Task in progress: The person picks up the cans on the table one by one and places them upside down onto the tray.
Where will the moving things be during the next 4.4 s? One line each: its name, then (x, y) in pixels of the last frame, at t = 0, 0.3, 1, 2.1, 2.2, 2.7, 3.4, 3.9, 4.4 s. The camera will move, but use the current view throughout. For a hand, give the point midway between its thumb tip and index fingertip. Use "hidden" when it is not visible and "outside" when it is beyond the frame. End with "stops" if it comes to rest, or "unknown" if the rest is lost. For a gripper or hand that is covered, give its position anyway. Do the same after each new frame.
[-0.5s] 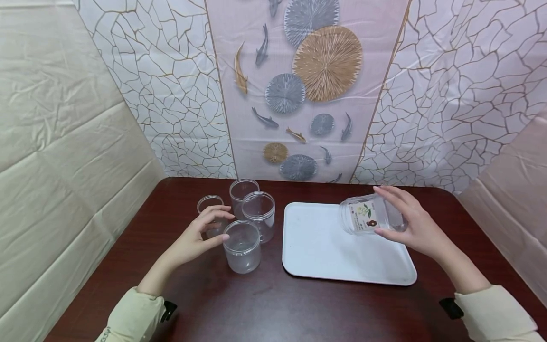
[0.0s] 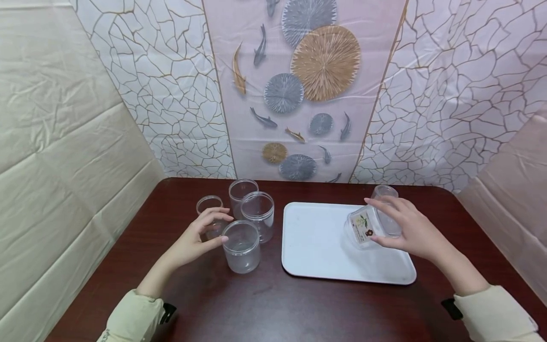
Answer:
clear square jar with flower label: (373, 225) (374, 227) (384, 236) (391, 241) stops
left hand: (236, 229) (236, 229) (235, 230) (233, 230) (233, 230) (232, 231) (229, 220) (230, 209) (231, 206)
right hand: (373, 219) (373, 220) (379, 225) (380, 230) (380, 230) (379, 228) (379, 222) (380, 215) (375, 214)

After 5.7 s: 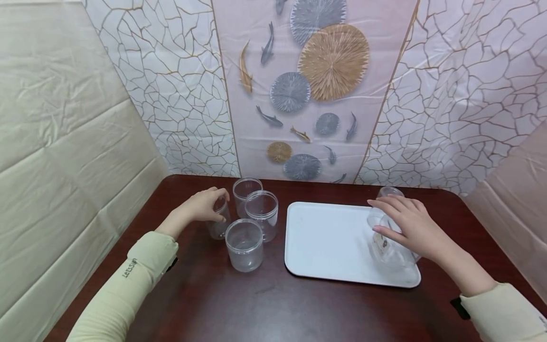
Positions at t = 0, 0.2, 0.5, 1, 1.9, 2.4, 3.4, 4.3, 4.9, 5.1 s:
slim tall clear jar: (218, 217) (217, 217) (218, 216) (217, 213) (208, 199) (207, 184) (220, 172) (241, 174) (263, 179) (268, 178)
left hand: (232, 210) (232, 210) (232, 211) (231, 206) (217, 194) (213, 180) (222, 172) (235, 174) (254, 179) (258, 178)
right hand: (375, 215) (376, 216) (376, 215) (377, 215) (375, 218) (376, 219) (373, 216) (367, 207) (366, 196) (365, 193)

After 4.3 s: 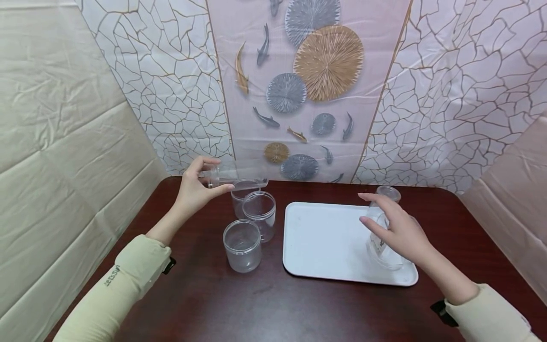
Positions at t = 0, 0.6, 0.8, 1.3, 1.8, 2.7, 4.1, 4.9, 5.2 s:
slim tall clear jar: (238, 175) (259, 179) (264, 178) (279, 182) (291, 183) (312, 185) (318, 194) (321, 199) (324, 200)
left hand: (232, 175) (250, 180) (255, 178) (267, 181) (278, 182) (297, 183) (304, 191) (288, 193) (277, 192)
right hand: (363, 206) (362, 195) (361, 192) (352, 188) (346, 182) (347, 167) (335, 183) (336, 188) (338, 190)

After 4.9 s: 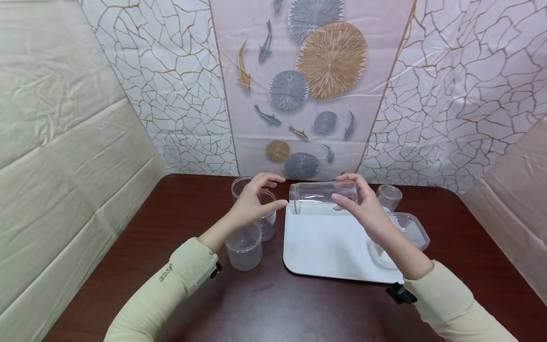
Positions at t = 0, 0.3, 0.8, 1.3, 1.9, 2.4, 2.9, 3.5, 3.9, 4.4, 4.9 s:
slim tall clear jar: (323, 198) (326, 198) (330, 204) (334, 207) (342, 214) (351, 216) (356, 218) (357, 214) (348, 204) stops
left hand: (290, 191) (278, 190) (270, 199) (266, 205) (266, 208) (267, 212) stops
right hand: (338, 187) (340, 188) (342, 193) (343, 197) (347, 206) (352, 209) (354, 210) (349, 203) (341, 199) stops

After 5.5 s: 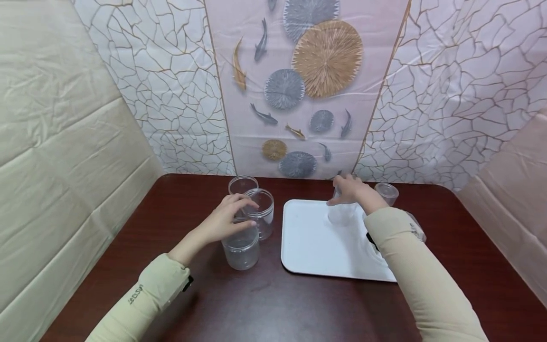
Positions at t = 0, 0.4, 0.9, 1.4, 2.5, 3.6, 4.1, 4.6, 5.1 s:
wide tall clear jar: (259, 214) (259, 214) (259, 214) (259, 214) (260, 214) (264, 204) (266, 198) (269, 188) (284, 187)
left hand: (262, 215) (263, 210) (270, 205) (274, 204) (279, 208) (273, 194) (265, 189) (260, 183) (271, 182)
right hand: (336, 193) (330, 190) (323, 206) (327, 194) (356, 162) (355, 172) (351, 174) (353, 175) (349, 172)

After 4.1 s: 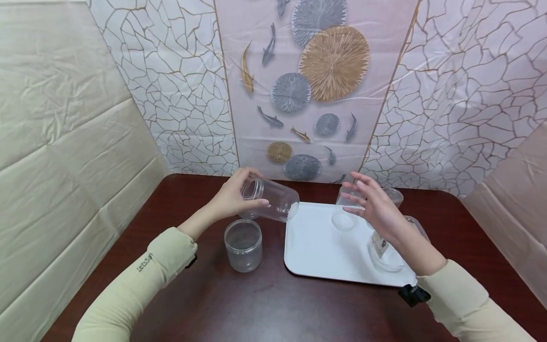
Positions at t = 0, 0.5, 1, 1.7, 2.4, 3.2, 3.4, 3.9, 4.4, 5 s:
wide tall clear jar: (271, 199) (274, 189) (289, 188) (308, 186) (323, 187) (322, 193) (322, 196) (321, 202) (324, 205) (327, 208)
left hand: (271, 190) (266, 184) (277, 184) (294, 184) (311, 185) (309, 191) (309, 195) (301, 201) (286, 209) (272, 224)
right hand: (357, 177) (358, 178) (354, 175) (346, 167) (348, 165) (342, 180) (341, 182) (337, 187) (341, 190) (340, 195)

